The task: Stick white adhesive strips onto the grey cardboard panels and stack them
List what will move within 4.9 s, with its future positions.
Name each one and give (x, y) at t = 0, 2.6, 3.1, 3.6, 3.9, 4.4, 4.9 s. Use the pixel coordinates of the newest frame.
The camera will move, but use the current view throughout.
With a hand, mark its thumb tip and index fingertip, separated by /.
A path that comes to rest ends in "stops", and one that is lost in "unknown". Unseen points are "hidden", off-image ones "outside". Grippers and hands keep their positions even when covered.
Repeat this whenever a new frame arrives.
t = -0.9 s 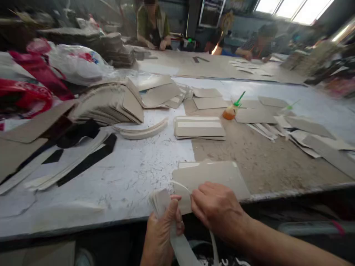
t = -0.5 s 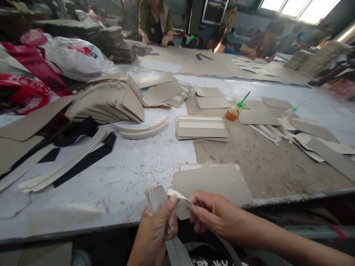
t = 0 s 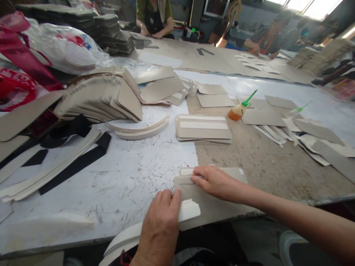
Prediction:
bundle of white strips: (145, 231) hidden hidden hidden (160, 216) (167, 210) (141, 192)
narrow white adhesive strip: (211, 177) (200, 177) (200, 176) (206, 176) stops
right hand: (193, 179)/(199, 186) (234, 171)/(234, 173) (232, 171)/(241, 174) (235, 160)/(236, 152) (201, 167)/(200, 147) (170, 152)/(166, 143) (142, 131)/(142, 133)

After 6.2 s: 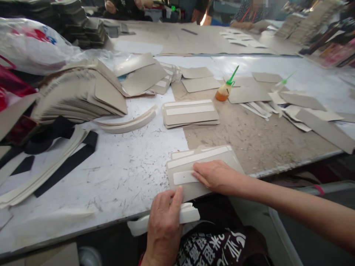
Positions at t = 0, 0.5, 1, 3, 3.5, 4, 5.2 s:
bundle of white strips: (164, 219) (167, 217) (167, 216) hidden hidden (189, 206) (187, 204)
wide white adhesive strip: (201, 174) (200, 174) (200, 174) (196, 171) (196, 170) (194, 172) (201, 167)
right hand: (193, 174)/(198, 176) (190, 173)/(195, 174) (190, 172)/(194, 173) (228, 159)/(229, 155) (228, 158)/(228, 155) (210, 154)/(212, 135) (236, 153)/(236, 151)

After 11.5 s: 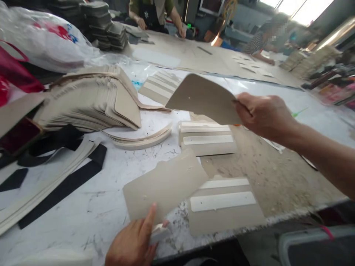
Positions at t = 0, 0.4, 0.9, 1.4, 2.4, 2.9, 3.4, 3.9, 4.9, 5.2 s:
bundle of white strips: (153, 232) (128, 245) outside outside outside (195, 234) (198, 231) (198, 229) (201, 224) (201, 221)
grey cardboard panel: (205, 100) (240, 163) (226, 211) stops
grey cardboard panel: (164, 186) (154, 176) (152, 180) stops
narrow white adhesive strip: hidden hidden hidden hidden outside (251, 225) (217, 189) (216, 187) (218, 187) (219, 187)
left hand: (155, 226)/(155, 207) (155, 207)/(149, 192) (173, 249)/(167, 232) (200, 248)/(202, 231) outside (181, 231)/(197, 210) (186, 222)/(195, 206) (185, 221)/(195, 205) (187, 219)/(195, 200) (190, 217)/(195, 201)
right hand: (235, 106)/(238, 107) (301, 189)/(279, 171) (252, 237)/(234, 223) (246, 263)/(232, 248) outside (234, 215)/(238, 224) (197, 191)/(200, 193) (195, 189)/(198, 191) (195, 189)/(197, 190) (207, 188)/(212, 189)

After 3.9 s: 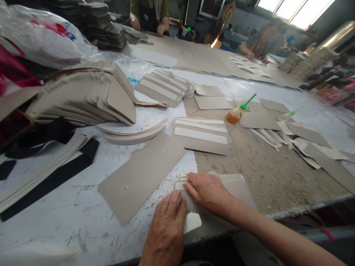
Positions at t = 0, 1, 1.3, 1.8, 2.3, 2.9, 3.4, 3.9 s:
bundle of white strips: (187, 224) (191, 218) (191, 215) (189, 215) (198, 217) (218, 208) stops
left hand: (174, 215)/(186, 200) (177, 214)/(186, 195) (180, 212)/(186, 195) (171, 210)/(184, 195) (180, 211)/(196, 195) (203, 204)/(215, 187) (200, 203)/(221, 186) (198, 202)/(218, 186)
right hand: (187, 184)/(190, 187) (186, 184)/(189, 185) (199, 183)/(205, 184) (214, 180)/(217, 184) (215, 181)/(216, 182) (236, 180)/(236, 183) (235, 178)/(234, 180) (233, 177)/(237, 179)

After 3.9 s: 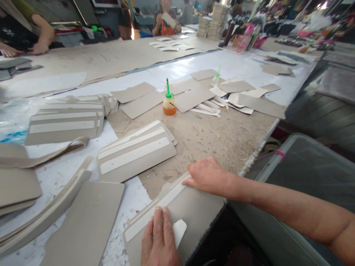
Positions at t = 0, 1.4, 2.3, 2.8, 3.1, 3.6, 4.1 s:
bundle of white strips: (177, 233) (179, 236) (168, 251) (167, 249) (162, 255) outside outside
left hand: (160, 237)/(165, 211) (163, 239)/(166, 212) (147, 262)/(153, 229) (149, 255)/(152, 229) outside/(150, 236) outside outside
right hand: (183, 181)/(192, 175) (144, 205)/(135, 179) (154, 219)/(161, 209) (151, 217)/(159, 209) (140, 224)/(147, 217) (127, 226)/(137, 219) outside

